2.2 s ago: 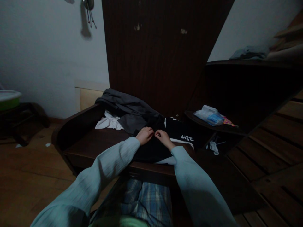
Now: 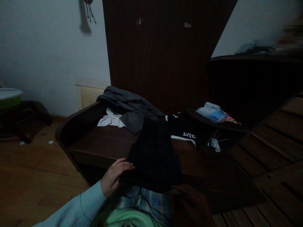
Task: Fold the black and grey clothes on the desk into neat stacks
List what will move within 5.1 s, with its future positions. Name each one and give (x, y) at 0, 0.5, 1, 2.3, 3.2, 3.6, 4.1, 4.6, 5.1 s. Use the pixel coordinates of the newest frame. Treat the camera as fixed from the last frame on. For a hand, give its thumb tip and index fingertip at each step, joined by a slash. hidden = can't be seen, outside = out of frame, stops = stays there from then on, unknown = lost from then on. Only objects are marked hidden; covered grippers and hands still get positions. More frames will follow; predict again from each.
black shirt with white print: (153, 158) (156, 144) (156, 145) (154, 139) stops
left hand: (126, 177)/(134, 172) (141, 125)/(140, 121) (137, 141)/(136, 132) (136, 149)/(135, 150) (136, 151)/(133, 152) (138, 149)/(132, 154) (137, 152)/(133, 152) (133, 145)/(134, 150) (137, 151)/(132, 154)
right hand: (180, 196)/(172, 188) (176, 133)/(177, 126) (177, 140)/(178, 139) (172, 152)/(170, 153) (173, 153)/(175, 153) (172, 153)/(173, 152) stops

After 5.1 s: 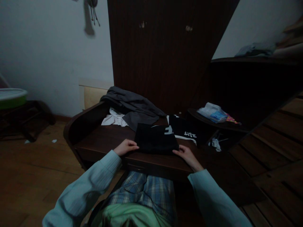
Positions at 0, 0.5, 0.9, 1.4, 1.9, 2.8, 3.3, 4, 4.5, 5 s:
black shirt with white print: (156, 139) (156, 139) (156, 139) (156, 138) (155, 139) (154, 141) (154, 139) (158, 149) (154, 147) (149, 146)
left hand: (141, 148)/(135, 152) (140, 149)/(136, 150) (139, 149)/(136, 148) (137, 145)/(134, 146) (138, 148)/(134, 150) (134, 143)/(132, 145) (159, 163)/(159, 143) (146, 150)/(151, 148) unknown
right hand: (173, 151)/(172, 150) (173, 151)/(172, 150) (173, 151)/(173, 150) (175, 149)/(174, 149) (174, 150)/(174, 152) (175, 150)/(179, 152) (176, 152)/(170, 151) (180, 146)/(178, 145) (178, 146)/(177, 148) (175, 145)/(176, 142)

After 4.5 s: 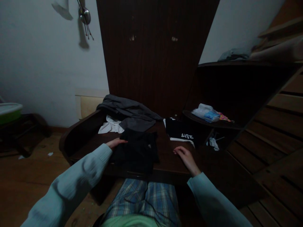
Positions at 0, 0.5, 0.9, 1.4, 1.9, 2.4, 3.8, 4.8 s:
black shirt with white print: (151, 152) (147, 150) (158, 157) (153, 157) (145, 143) stops
right hand: (175, 148)/(175, 151) (172, 147)/(173, 144) (174, 154)/(177, 146) (166, 150)/(163, 143) (160, 132)/(159, 128) (157, 134)/(159, 136) (161, 133)/(162, 133) (160, 136)/(163, 134)

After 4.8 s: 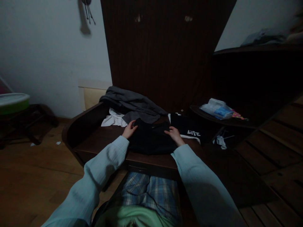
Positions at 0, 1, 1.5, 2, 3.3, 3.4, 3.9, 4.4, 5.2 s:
black shirt with white print: (151, 138) (151, 139) (152, 141) (152, 143) stops
left hand: (138, 126)/(136, 121) (138, 129)/(137, 123) (137, 139)/(138, 136) (134, 143)/(137, 140) (134, 145)/(136, 143) (134, 144)/(136, 142) (134, 145)/(136, 143) (134, 146)/(136, 142) (132, 151)/(132, 147)
right hand: (164, 131)/(167, 129) (166, 131)/(168, 131) (167, 140)/(169, 133) (171, 148)/(171, 137) (171, 148)/(170, 142) (172, 147)/(170, 142) (171, 152)/(167, 141) (171, 148)/(168, 141) (171, 156)/(168, 147)

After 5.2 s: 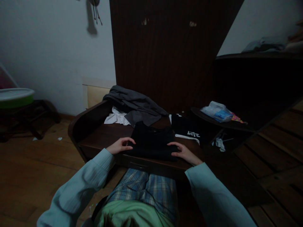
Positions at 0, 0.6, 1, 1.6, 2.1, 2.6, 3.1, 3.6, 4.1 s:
left hand: (134, 149)/(134, 145) (132, 158)/(139, 144) (133, 153)/(136, 143) (133, 147)/(135, 141) (133, 146)/(134, 142) (132, 142)/(133, 142) (132, 140)/(130, 137) (129, 140)/(130, 138) (135, 140)/(134, 130)
right hand: (172, 155)/(168, 146) (173, 159)/(167, 146) (173, 156)/(169, 146) (174, 158)/(168, 145) (173, 156)/(170, 148) (173, 145)/(171, 144) (175, 143)/(176, 147) (175, 144)/(177, 148) (169, 145)/(170, 148)

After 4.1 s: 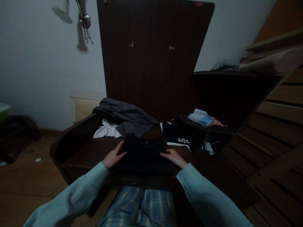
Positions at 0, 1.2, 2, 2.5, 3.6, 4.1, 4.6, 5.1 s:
black shirt with white print: (143, 156) (173, 128) (178, 135) stops
grey garment: (127, 116) (127, 116) (127, 116) (127, 116) (129, 123) (124, 127) (120, 136) (126, 134)
left hand: (126, 152)/(125, 142) (161, 130)/(163, 123) (171, 138)/(169, 134) (151, 139)/(153, 132) (130, 131)/(133, 130) (118, 129)/(122, 129) unknown
right hand: (161, 154)/(163, 157) (189, 125)/(183, 120) (187, 134)/(186, 134) (171, 134)/(169, 132) (144, 135)/(146, 132) (136, 147)/(135, 145) (136, 139)/(133, 139) (136, 139)/(136, 136)

